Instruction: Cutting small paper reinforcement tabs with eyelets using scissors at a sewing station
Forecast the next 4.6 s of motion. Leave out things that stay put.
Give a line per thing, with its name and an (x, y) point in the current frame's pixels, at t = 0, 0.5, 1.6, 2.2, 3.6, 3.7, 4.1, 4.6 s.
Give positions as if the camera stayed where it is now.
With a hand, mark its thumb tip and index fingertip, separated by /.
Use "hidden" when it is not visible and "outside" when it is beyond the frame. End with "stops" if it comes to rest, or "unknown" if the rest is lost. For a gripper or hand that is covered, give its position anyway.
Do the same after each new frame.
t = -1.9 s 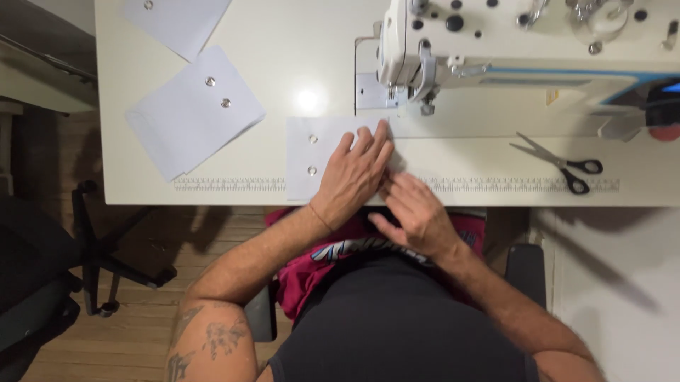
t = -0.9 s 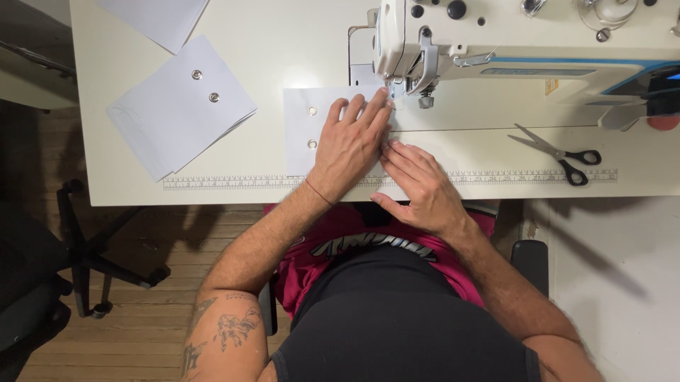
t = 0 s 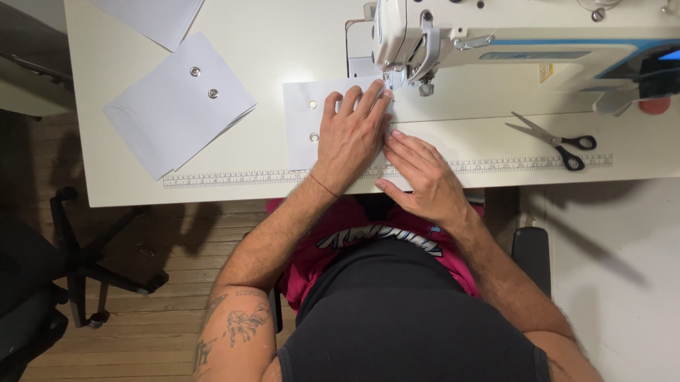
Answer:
white rectangular piece with two eyelets: (331, 124) (332, 125) (336, 119) (336, 124) (333, 96) stops
left hand: (387, 113)/(388, 93) (388, 114)/(387, 94) (388, 108)/(389, 88) (386, 113)/(387, 94) (383, 93)/(367, 59) (384, 95)/(367, 59) (386, 104)/(369, 62) (386, 105)/(372, 63)
right hand: (377, 182)/(383, 152) (377, 185)/(384, 153) (528, 132)/(588, 105) (519, 137)/(580, 105) (380, 162)/(390, 128) (383, 159)/(391, 125) (378, 163)/(381, 126) (375, 169)/(380, 131)

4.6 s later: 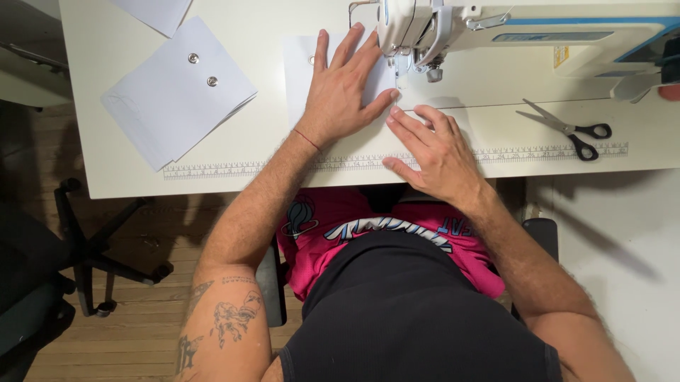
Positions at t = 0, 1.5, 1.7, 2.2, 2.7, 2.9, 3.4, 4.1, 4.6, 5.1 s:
white rectangular piece with two eyelets: (339, 82) (334, 64) (333, 59) (331, 46) (333, 29) (334, 23) (335, 25) (332, 24) (317, 16) (302, 30)
black-handled scissors: (569, 129) (569, 129) (569, 129) (569, 129) (569, 129) (569, 129) (569, 129) (569, 129) (569, 129) (603, 130)
left hand: (395, 92)/(381, 48) (390, 72)/(381, 12) (384, 69)/(381, 8) (382, 55)/(377, 21) (382, 41)/(385, 1) (380, 34)/(383, 1) (377, 35)/(381, 4) (384, 25)/outside (373, 9)/outside (358, 7)/outside
right hand: (383, 159)/(389, 120) (370, 151)/(388, 103) (369, 145)/(388, 97) (370, 131)/(390, 82) (536, 109)/(578, 87) (558, 117)/(619, 88) (553, 117)/(613, 86) (539, 126)/(600, 96) (538, 140)/(576, 118) (621, 154)/(615, 128)

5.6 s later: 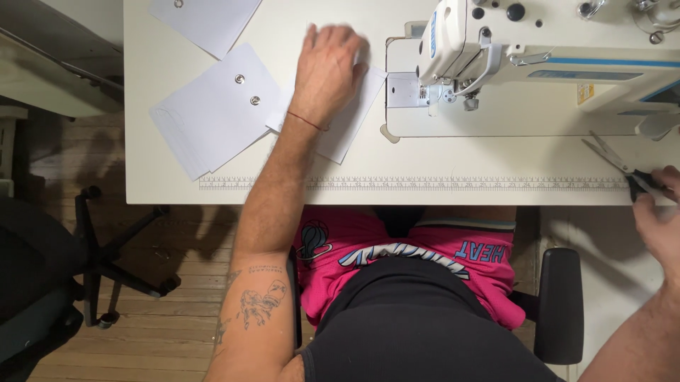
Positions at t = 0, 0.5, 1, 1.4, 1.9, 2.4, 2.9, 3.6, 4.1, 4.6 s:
white rectangular piece with two eyelets: (331, 106) (344, 133) (347, 141) (343, 141) (347, 139) (348, 143) (352, 145) (349, 145) (353, 138) (358, 128)
black-handled scissors: (629, 173) (642, 175) (624, 190) (457, 177) (444, 174) (442, 184) (405, 134) (399, 131) (407, 134) (396, 163)
left hand: (368, 61)/(353, 37) (365, 91)/(354, 84) (368, 104)/(360, 91) (367, 99)/(359, 93) (369, 98)/(361, 93) (372, 101)/(364, 98) (370, 93)/(364, 98) (371, 97)/(363, 101) (357, 90)/(364, 86) (342, 136)/(331, 109)
right hand: (652, 193)/(656, 172) (645, 198)/(663, 186) (614, 207)/(616, 194) (465, 202)/(458, 176) (450, 200)/(426, 183) (438, 213)/(415, 193) (410, 151)/(397, 157) (400, 150)/(390, 147) (406, 157)/(397, 153) (390, 196)/(390, 163)

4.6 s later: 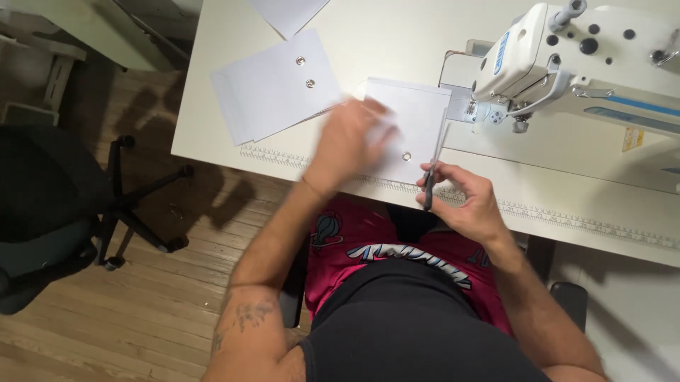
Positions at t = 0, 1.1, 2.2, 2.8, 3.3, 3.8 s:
white rectangular piece with two eyelets: (404, 129) (368, 208) (391, 217) (402, 223) (401, 216) (438, 198)
black-handled scissors: (432, 170) (436, 203) (435, 243) (433, 240) (489, 207) (522, 185)
left hand: (387, 134)/(383, 106) (295, 267)/(292, 184) (412, 212)/(407, 211) (415, 212)/(407, 214) (426, 198)/(426, 196) (409, 199)/(393, 193)
right hand: (419, 200)/(426, 168) (403, 210)/(428, 190) (435, 273)/(425, 259) (432, 272)/(421, 256) (444, 224)/(466, 189) (478, 191)/(496, 185)

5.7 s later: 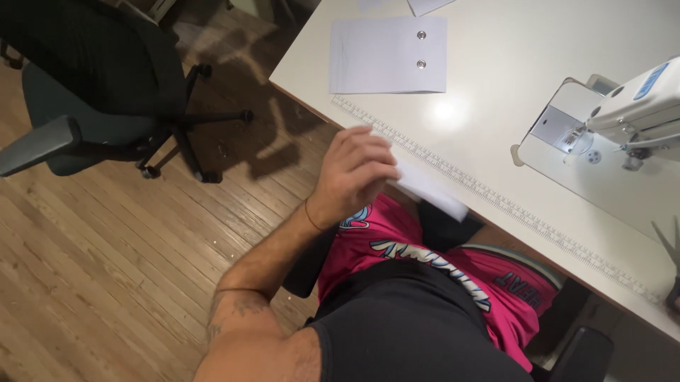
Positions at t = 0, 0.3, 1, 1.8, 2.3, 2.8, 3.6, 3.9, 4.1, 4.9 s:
white rectangular piece with two eyelets: (416, 177) (442, 157) (509, 184) (489, 206) (497, 210) (497, 207) (499, 203) (499, 200) (493, 197) (473, 179)
left hand: (391, 169)/(395, 171) (403, 166)/(398, 177) (479, 171)/(491, 135) (519, 177)/(538, 152) (498, 162)/(499, 163) (490, 155)/(491, 160) (486, 167)/(493, 164) (495, 208)/(499, 165) (498, 212)/(504, 161) (524, 175)/(517, 158)

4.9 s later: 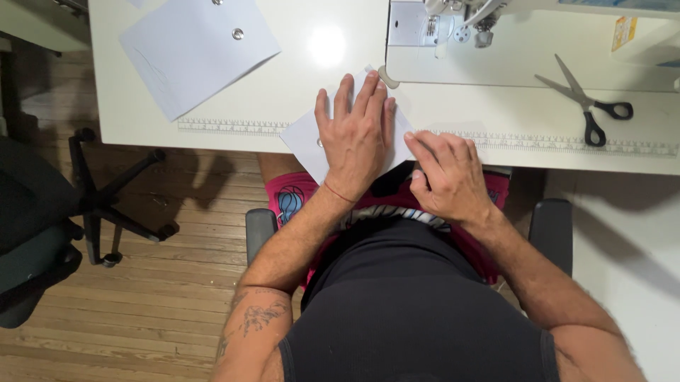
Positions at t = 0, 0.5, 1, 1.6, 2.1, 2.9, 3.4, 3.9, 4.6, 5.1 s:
white rectangular piece with two eyelets: (351, 132) (349, 130) (347, 130) (347, 138) (374, 129) (373, 89) (370, 86) (370, 76) (370, 80) (368, 83)
left hand: (395, 101)/(381, 84) (396, 97)/(387, 81) (400, 102)/(389, 81) (396, 104)/(390, 84) (427, 109)/(428, 86) (430, 76)/(435, 55) (429, 72)/(433, 54) (427, 69)/(429, 54) (427, 69)/(433, 47) (429, 91)/(435, 46)
right hand: (415, 170)/(406, 135) (408, 179)/(404, 140) (400, 185)/(399, 142) (403, 187)/(404, 148) (414, 195)/(424, 155) (393, 163)/(424, 121) (390, 159)/(421, 117) (385, 153)/(418, 112) (389, 155)/(419, 114) (393, 168)/(419, 127)

